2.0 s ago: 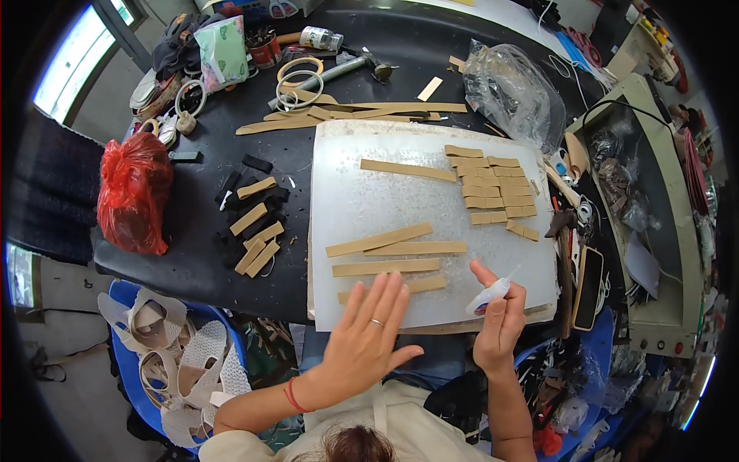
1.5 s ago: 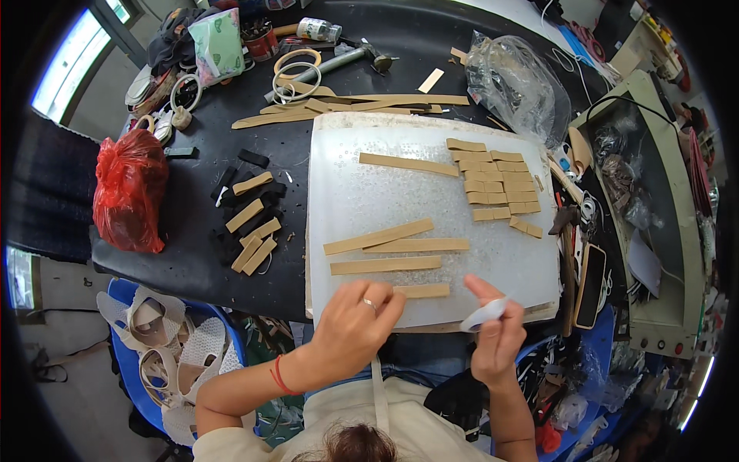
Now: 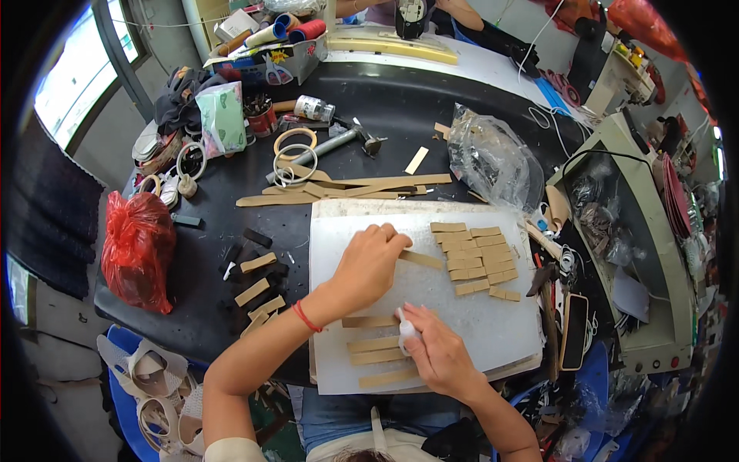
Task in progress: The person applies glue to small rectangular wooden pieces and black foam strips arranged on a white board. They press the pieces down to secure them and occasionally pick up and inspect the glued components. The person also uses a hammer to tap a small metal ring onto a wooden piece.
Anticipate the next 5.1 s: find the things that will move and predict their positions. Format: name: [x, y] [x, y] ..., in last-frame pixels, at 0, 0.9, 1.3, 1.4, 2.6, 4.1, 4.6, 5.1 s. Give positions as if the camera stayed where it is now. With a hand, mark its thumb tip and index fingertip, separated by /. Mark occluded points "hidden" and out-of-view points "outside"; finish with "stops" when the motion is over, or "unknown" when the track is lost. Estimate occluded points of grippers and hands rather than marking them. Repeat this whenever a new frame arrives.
small white glue bottle: [408, 333] [398, 317] [397, 314] [398, 315] [396, 293] [434, 331] [430, 330] [446, 319]
tan strip: [404, 254] [389, 303] stops
tan strip: hidden [376, 193] [373, 148] [381, 175] [387, 291] stops
tan strip: hidden [382, 189] [376, 134] [385, 161] [380, 268] [380, 268] [389, 262] [382, 276]
black strip: hidden [391, 176] [391, 176] [391, 176] [381, 183] [382, 254] [369, 254] [381, 265]
left hand: [388, 255]/[403, 244] [363, 199]/[365, 189] [361, 160]/[361, 148] [364, 186]/[366, 172] [369, 198]/[376, 196] [360, 265]/[375, 252] [403, 308]/[382, 264] [401, 276]/[381, 229]
right hand: [406, 339]/[406, 311] [399, 324]/[393, 294] [398, 323]/[393, 294] [398, 323]/[395, 295] [393, 303]/[398, 275] [428, 335]/[431, 313] [425, 333]/[429, 311] [443, 322]/[444, 309]

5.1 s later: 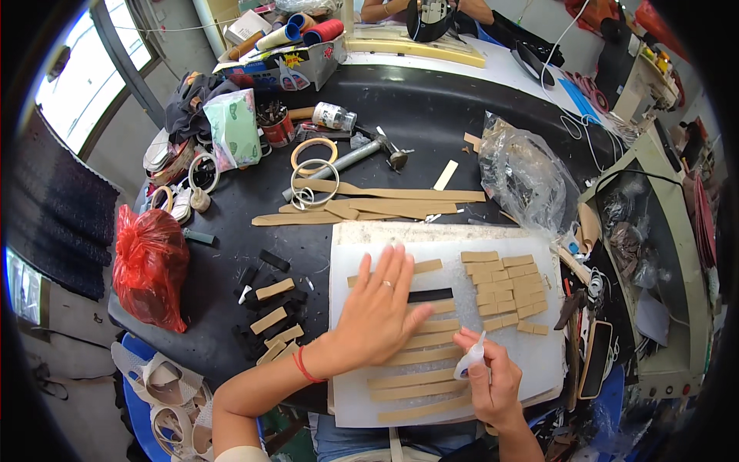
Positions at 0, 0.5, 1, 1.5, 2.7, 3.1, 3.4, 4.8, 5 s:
small white glue bottle: [471, 359] [484, 362] [495, 400] [477, 419] [461, 403] [459, 391] [466, 391] [449, 429] [447, 431]
tan strip: [396, 271] [405, 285] stops
tan strip: hidden [383, 215] [413, 262] stops
left hand: [426, 309]/[406, 258] [375, 210]/[376, 206] [400, 260]/[403, 243] [418, 453]/[423, 414] [375, 410]/[396, 394] [376, 401]/[394, 382] [368, 403]/[388, 383] [391, 426]/[402, 413] [390, 425]/[408, 410]
right hand: [468, 363]/[470, 347] [482, 363]/[482, 348] [493, 403]/[496, 381] [462, 426]/[476, 409] [443, 411]/[457, 397] [444, 400]/[456, 386] [452, 399]/[465, 383] [441, 436]/[448, 417] [439, 436]/[447, 416]

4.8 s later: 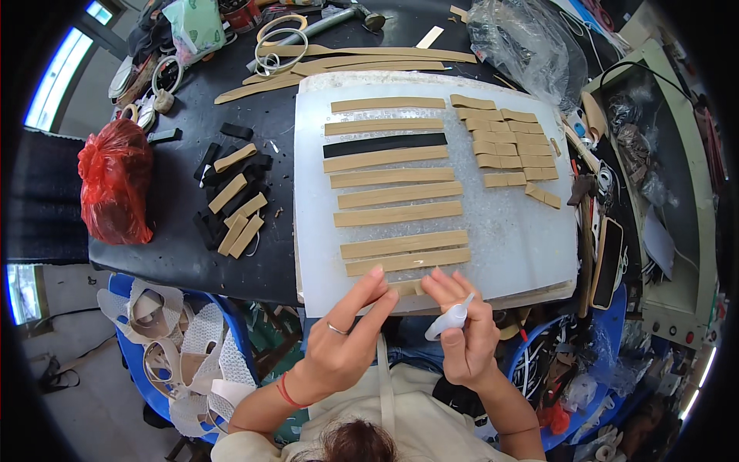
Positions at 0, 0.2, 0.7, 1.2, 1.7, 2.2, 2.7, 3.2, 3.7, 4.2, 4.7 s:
small white glue bottle: [450, 319] [447, 321] [441, 322] [434, 321] [439, 317] [487, 298] [485, 302] [444, 299] [437, 301] [430, 303] [443, 295]
left hand: [377, 317]/[389, 297] [375, 315]/[396, 291] [376, 316]/[398, 290] [393, 330]/[401, 294] [387, 322]/[392, 294] [396, 342]/[355, 286] [399, 346]/[360, 288] [367, 292]/[390, 266] [373, 304]/[395, 267] [377, 310]/[393, 273] [374, 298]/[402, 268]
right hand: [441, 328]/[448, 301] [437, 328]/[446, 302] [430, 327]/[438, 301] [420, 328]/[433, 301] [427, 321]/[438, 297] [475, 303]/[483, 285] [476, 307]/[484, 289] [433, 309]/[441, 279] [425, 306]/[435, 282] [416, 309]/[429, 282] [436, 301]/[442, 276]

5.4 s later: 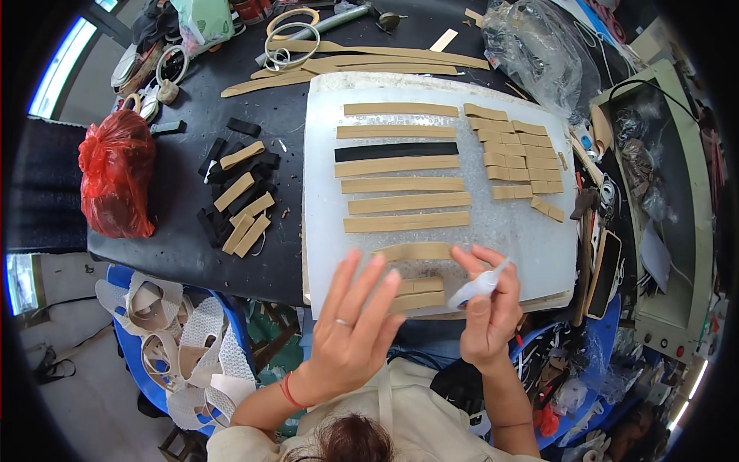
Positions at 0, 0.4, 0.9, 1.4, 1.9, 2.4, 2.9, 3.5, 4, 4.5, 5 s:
small white glue bottle: [478, 285] [470, 288] [470, 277] [481, 280] [468, 288] [492, 261] [469, 283] [440, 282] [427, 291] [429, 270] [487, 251]
tan strip: [412, 251] [409, 243] [415, 249] [422, 252] [413, 250] [421, 244] [423, 246] [405, 252] [403, 255] [408, 250] [407, 273]
left hand: [392, 311]/[392, 271] [373, 277]/[385, 247] [375, 275]/[380, 260] [384, 278]/[393, 260] [383, 285]/[402, 261] [382, 275]/[398, 259] [385, 283]/[407, 261] [373, 281]/[391, 254] [376, 290]/[393, 260] [366, 287]/[404, 250] [341, 274]/[353, 229]
right hand: [471, 291]/[478, 265] [456, 293]/[465, 262] [456, 284]/[465, 258] [469, 287]/[477, 265] [453, 306]/[464, 268] [492, 269]/[489, 238] [455, 289]/[469, 256] [437, 284]/[433, 266] [415, 294]/[424, 265] [423, 274]/[430, 259] [485, 255]/[486, 239]

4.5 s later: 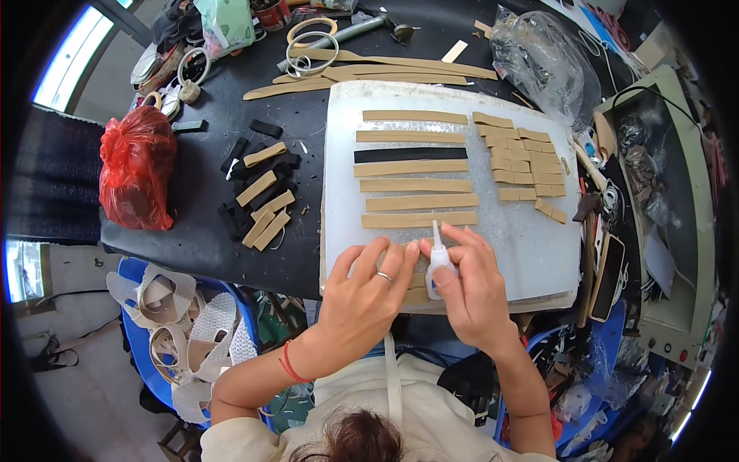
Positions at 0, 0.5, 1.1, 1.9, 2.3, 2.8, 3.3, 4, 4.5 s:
small white glue bottle: [440, 267] [493, 250] [462, 251] [440, 258] [451, 245] [491, 233] [483, 245] [475, 246] [461, 216]
tan strip: [420, 247] [418, 268] stops
tan strip: [419, 219] [419, 219] [427, 225] [421, 227] [428, 226] [421, 258] stops
tan strip: [421, 202] [421, 202] [421, 202] [421, 202] [421, 202] [425, 202] [417, 222] stops
left hand: [380, 283]/[417, 247] [356, 270]/[369, 227] [393, 257]/[410, 227] [386, 266]/[415, 233] [402, 262]/[425, 226] [369, 250]/[400, 219] [376, 267]/[398, 231] [371, 256]/[390, 221] [366, 234]/[395, 202]
right hand: [434, 270]/[441, 257] [492, 254]/[493, 240] [465, 251]/[457, 238] [432, 261]/[440, 240] [450, 245]/[449, 237] [489, 240]/[489, 223] [468, 252]/[483, 228] [458, 254]/[472, 231] [448, 226]/[461, 206]

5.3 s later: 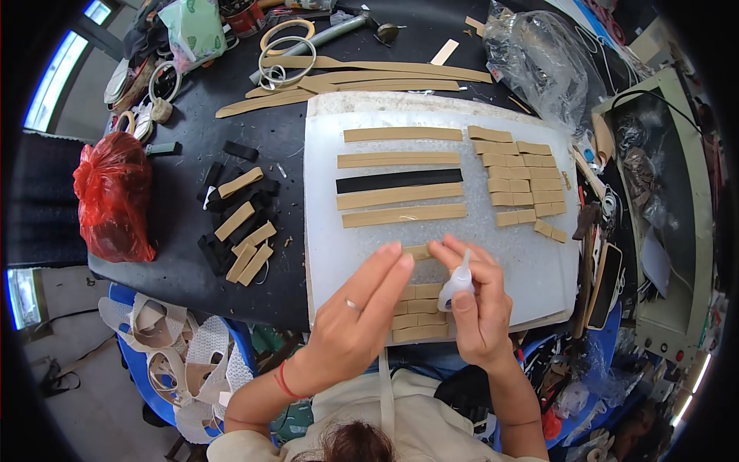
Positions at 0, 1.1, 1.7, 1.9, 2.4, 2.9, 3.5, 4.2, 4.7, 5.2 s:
small white glue bottle: [457, 284] [434, 290] [464, 270] [449, 249] [478, 265] [441, 269] [435, 273] [420, 258] [468, 265] [462, 252]
tan strip: [417, 252] [409, 255] [409, 278] stops
tan strip: [404, 215] [404, 215] [404, 215] [404, 221] [404, 238] [407, 239] [406, 239] [418, 237] [410, 263] [410, 263]
tan strip: [400, 195] [400, 195] [400, 195] [400, 195] [400, 195] [400, 195] [400, 195] [400, 195] [400, 194] [405, 227]
left hand: [387, 299]/[400, 260] [383, 298]/[397, 264] [365, 280]/[396, 245] [358, 271]/[385, 235] [349, 294]/[357, 254] [365, 266]/[388, 237] [376, 277]/[393, 242] [369, 276]/[390, 239] [352, 253]/[389, 218] [360, 270]/[380, 236]
right hand: [452, 290]/[454, 263] [426, 294]/[436, 273] [456, 274]/[458, 242] [449, 254]/[452, 220] [474, 271]/[481, 248] [441, 270]/[438, 251] [431, 274]/[433, 253] [420, 265]/[422, 240] [461, 270]/[462, 254] [445, 262]/[462, 237]

